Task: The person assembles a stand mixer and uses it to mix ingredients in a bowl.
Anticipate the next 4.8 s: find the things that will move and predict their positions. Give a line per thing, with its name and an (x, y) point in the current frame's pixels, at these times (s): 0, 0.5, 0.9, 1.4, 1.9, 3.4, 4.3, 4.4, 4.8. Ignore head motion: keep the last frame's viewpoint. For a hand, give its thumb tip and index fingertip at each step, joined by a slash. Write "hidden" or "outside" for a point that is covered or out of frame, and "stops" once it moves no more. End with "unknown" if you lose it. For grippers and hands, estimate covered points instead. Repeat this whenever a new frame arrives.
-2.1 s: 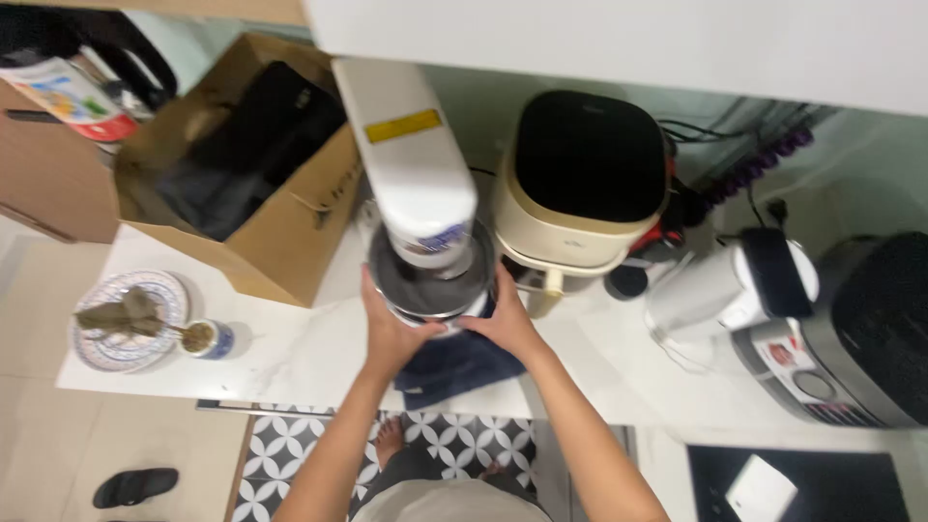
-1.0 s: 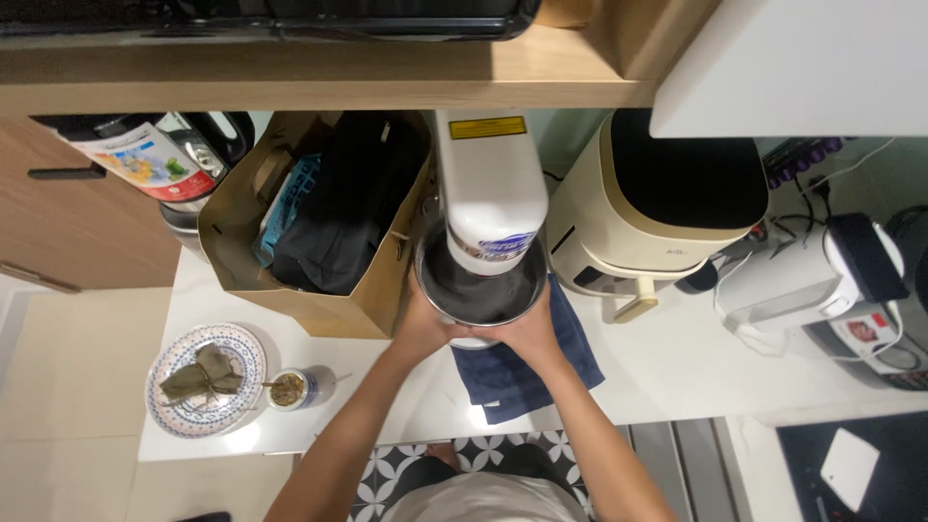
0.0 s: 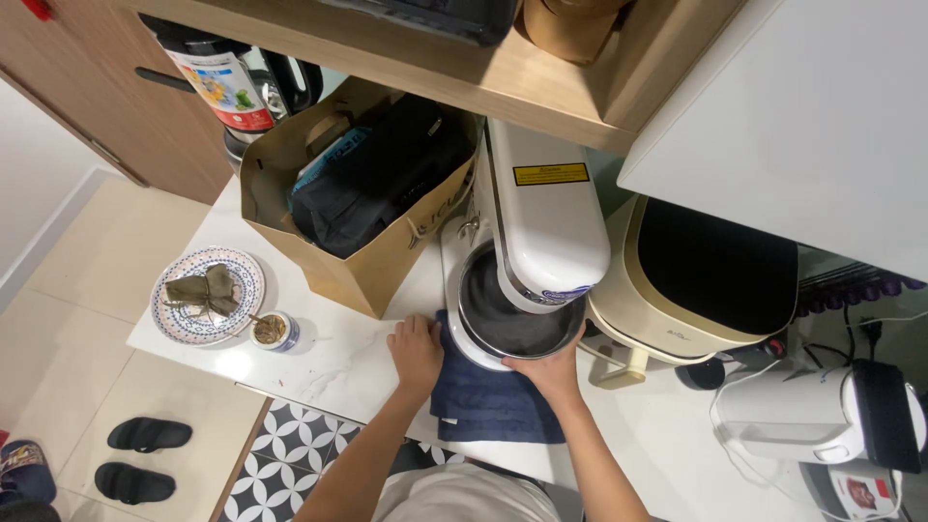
white stand mixer with steel bowl: (536, 268) (513, 272) (500, 267) stops
dark blue towel: (493, 394) (450, 380) (449, 379) (464, 392) stops
left hand: (437, 326)/(427, 326) (406, 302)/(407, 299) (422, 326)/(419, 272) (481, 363)/(435, 256) (495, 359)/(447, 260) (490, 359)/(446, 265) stops
right hand: (503, 359)/(570, 305) (469, 338)/(553, 299) (459, 345)/(537, 300) (497, 361)/(549, 281) (492, 358)/(550, 282) (495, 364)/(548, 284) stops

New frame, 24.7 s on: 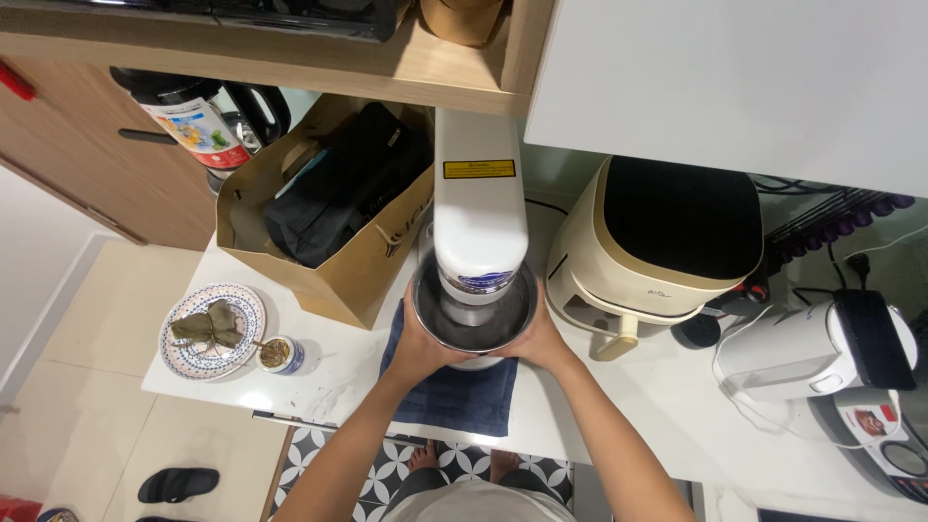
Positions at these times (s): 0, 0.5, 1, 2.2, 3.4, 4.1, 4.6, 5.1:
white stand mixer with steel bowl: (480, 271) (479, 270) (481, 273) (485, 274) (485, 274) (466, 258) (462, 267) (471, 266)
left hand: (482, 356)/(421, 269) (479, 355)/(419, 270) (480, 357)/(420, 270) (484, 356)/(421, 271) (495, 354)/(424, 271) (461, 345)/(406, 257) (456, 350)/(407, 258) (469, 349)/(409, 267)
right hand: (487, 356)/(520, 267) (482, 356)/(518, 271) (488, 359)/(521, 273) (491, 359)/(527, 269) (499, 359)/(534, 266) (466, 343)/(511, 257) (466, 350)/(510, 263) (475, 352)/(519, 260)

